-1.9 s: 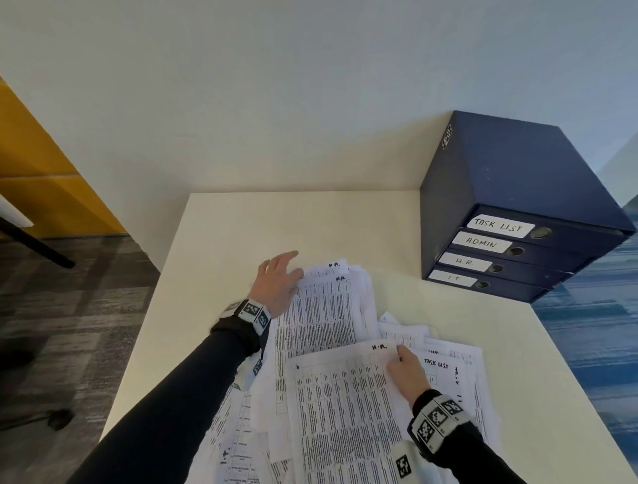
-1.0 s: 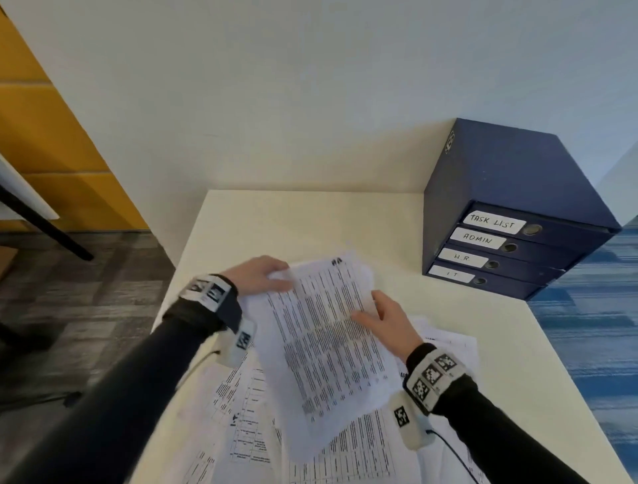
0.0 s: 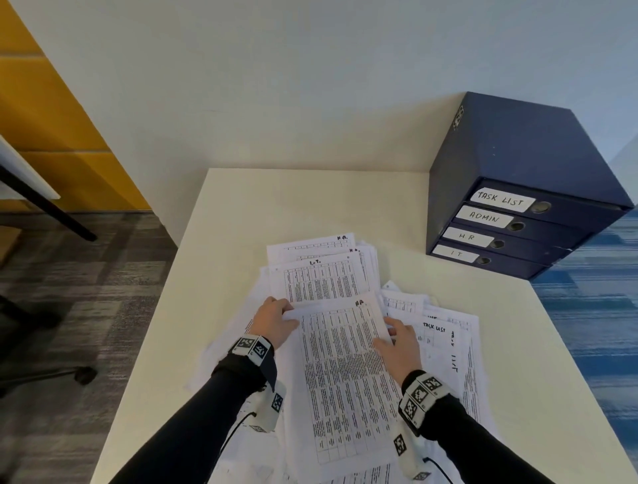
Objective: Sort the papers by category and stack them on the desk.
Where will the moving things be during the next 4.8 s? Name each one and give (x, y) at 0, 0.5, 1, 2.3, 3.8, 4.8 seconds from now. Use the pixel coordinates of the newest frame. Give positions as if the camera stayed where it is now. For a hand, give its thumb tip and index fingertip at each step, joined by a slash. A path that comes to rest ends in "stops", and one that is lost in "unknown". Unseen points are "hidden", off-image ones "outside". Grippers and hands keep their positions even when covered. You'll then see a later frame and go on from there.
stack of printed sheets marked H.R.: (339, 379) (346, 397) (344, 395) (344, 405) (361, 398) (412, 354)
printed sheet marked I.T.: (319, 279) (319, 279) (319, 279) (319, 279) (319, 279) (341, 435)
left hand: (297, 319)/(294, 314) (307, 336)/(299, 327) (303, 325)/(302, 324) (298, 319)/(302, 310) (316, 301)/(316, 301) (324, 362)/(313, 367)
right hand: (377, 338)/(383, 318) (379, 337)/(384, 336) (381, 338)/(379, 336) (374, 347)/(375, 338) (390, 341)/(394, 335) (450, 309)/(447, 298)

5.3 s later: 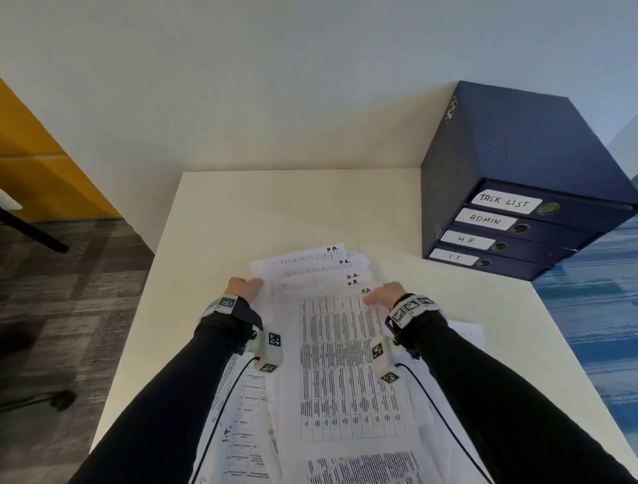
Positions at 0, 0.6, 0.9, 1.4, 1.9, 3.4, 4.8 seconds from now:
stack of printed sheets marked H.R.: (341, 359) (337, 349) (344, 338) (357, 307) (361, 225) (351, 392) (335, 207)
left hand: (261, 282)/(242, 286) (278, 266)/(258, 256) (276, 264)/(260, 255) (279, 263)/(287, 273) (295, 231)/(272, 203) (350, 328)/(336, 337) (299, 215)/(269, 203)
right hand: (363, 299)/(381, 295) (368, 297)/(373, 292) (379, 281)/(382, 279) (415, 260)/(411, 254) (438, 202)/(443, 195) (346, 356)/(350, 333) (363, 220)/(366, 201)

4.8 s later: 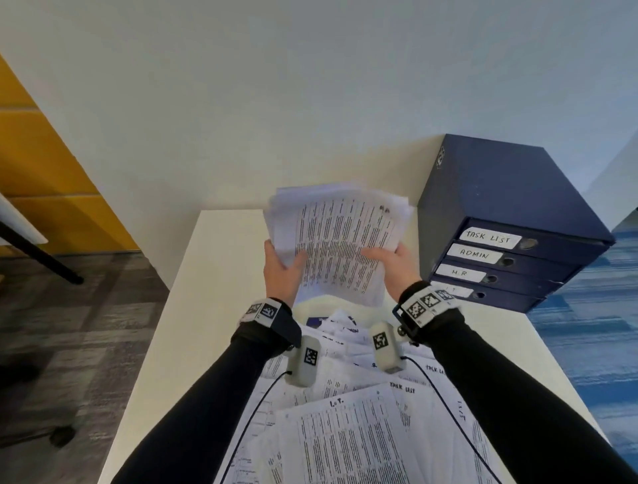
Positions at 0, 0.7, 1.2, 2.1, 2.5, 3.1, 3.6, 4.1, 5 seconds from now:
stack of printed sheets marked H.R.: (337, 242) (340, 264) (275, 252) (259, 276) stops
printed sheet marked I.T.: (349, 444) (349, 444) (349, 444) (349, 444) outside outside outside outside outside
printed sheets marked Task List: hidden hidden hidden (402, 398) (402, 398) (388, 397) (374, 393) (371, 389) (383, 406)
left hand: (306, 249)/(280, 239) (304, 294)/(295, 284) (245, 287)/(241, 277) (343, 391)/(338, 386) (339, 430)/(347, 418) (355, 411)/(357, 399) (340, 412)/(339, 401) (330, 409)/(330, 401) (363, 402)/(370, 402)
right hand: (361, 254)/(364, 238) (359, 300)/(364, 285) (307, 267)/(308, 262) (389, 410)/(390, 409) (405, 450)/(407, 440) (416, 429)/(424, 414) (406, 416)/(409, 419) (406, 421)/(409, 387) (446, 435)/(433, 410)

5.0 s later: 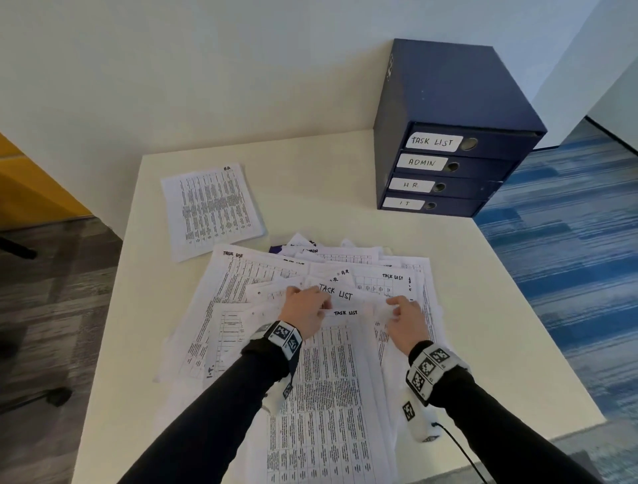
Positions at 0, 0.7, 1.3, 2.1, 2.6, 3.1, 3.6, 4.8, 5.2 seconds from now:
printed sheet marked I.T.: (317, 399) (316, 401) (312, 395) (299, 353) (299, 353) hidden hidden hidden hidden
printed sheets marked Task List: (344, 309) (357, 322) (353, 318) (339, 280) (295, 205) (289, 348) (312, 340) stops
printed sheet marked Task List: hidden hidden hidden hidden hidden (396, 287) (396, 287) (383, 289) (408, 235)
left hand: (323, 307)/(330, 306) (329, 316)/(329, 312) (325, 304)/(334, 278) (303, 241)/(303, 242) (258, 117)/(252, 117) (278, 256)/(267, 263) (273, 292)/(265, 299) (275, 306)/(256, 266) (274, 290)/(286, 292)
right hand: (397, 322)/(386, 305) (380, 328)/(383, 322) (383, 310)/(389, 313) (403, 276)/(375, 298) (390, 187)/(360, 186) (341, 306)/(340, 285) (361, 318)/(366, 306) (414, 297)/(413, 298) (454, 252)/(462, 245)

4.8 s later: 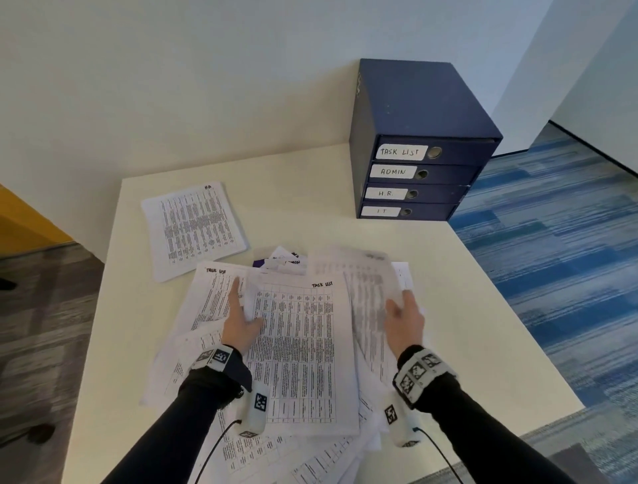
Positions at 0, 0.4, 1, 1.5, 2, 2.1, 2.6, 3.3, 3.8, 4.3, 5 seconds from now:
printed sheet marked Task List: (364, 294) (385, 241) (313, 345) (307, 342) (298, 341) (295, 339) (253, 337) hidden hidden hidden hidden
printed sheet with sideways Task List label: hidden hidden (386, 322) (379, 320) (376, 305) (382, 271) (321, 337) (306, 370) (303, 361) (301, 362) (304, 368)
left hand: (261, 319)/(241, 280) (260, 302)/(271, 304) (275, 325)/(269, 314) (265, 327)/(265, 314) (255, 327)/(262, 319) (252, 327)/(260, 317) (243, 303)/(262, 318) (258, 321)/(256, 323) (255, 325)/(238, 300) (219, 288)/(216, 290) (202, 298)/(209, 288)
right hand: (395, 301)/(395, 302) (429, 254)/(437, 247) (392, 313)/(396, 308) (391, 317)/(390, 296) (406, 289)/(402, 287) (426, 258)/(423, 260) (358, 304)/(361, 296) (340, 321)/(346, 319) (320, 314)/(338, 305) (330, 325)/(326, 313) (338, 336)/(332, 322)

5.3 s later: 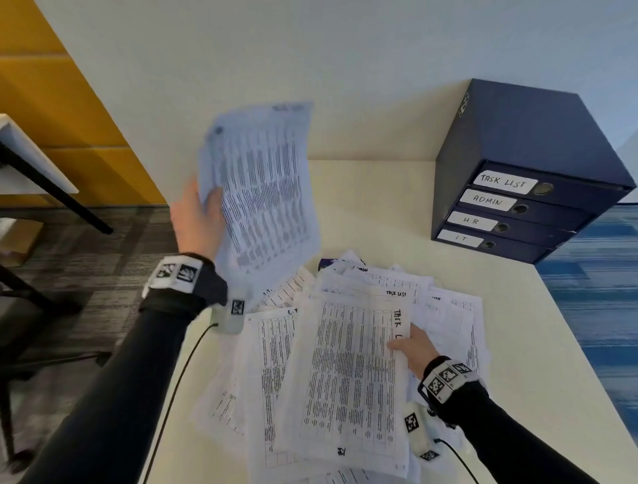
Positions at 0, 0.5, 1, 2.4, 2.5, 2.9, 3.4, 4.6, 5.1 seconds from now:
printed sheet with sideways Task List label: (346, 371) (400, 366) (401, 361) hidden hidden hidden hidden hidden hidden
printed sheet marked Task List: (261, 200) (339, 356) (343, 361) (351, 393) (351, 393) (354, 404) (347, 403) (337, 380) (334, 378)
printed sheet marked Task List: (454, 319) (454, 319) (454, 319) (454, 319) (454, 319) (454, 319) (454, 319) (444, 311) (445, 295)
left hand: (216, 187)/(210, 181) (308, 324)/(305, 318) (306, 321)/(292, 294) (306, 295)/(308, 283) (308, 291)/(307, 288) (319, 301)/(312, 305) (314, 300)/(308, 301) (312, 321)/(309, 305) (307, 318)/(295, 301)
right hand: (388, 348)/(383, 330) (403, 335)/(419, 300) (394, 332)/(395, 322) (389, 340)/(392, 337) (391, 340)/(394, 339) (390, 339)/(394, 335) (389, 345)/(410, 322) (438, 302)/(443, 301) (462, 275)/(474, 281)

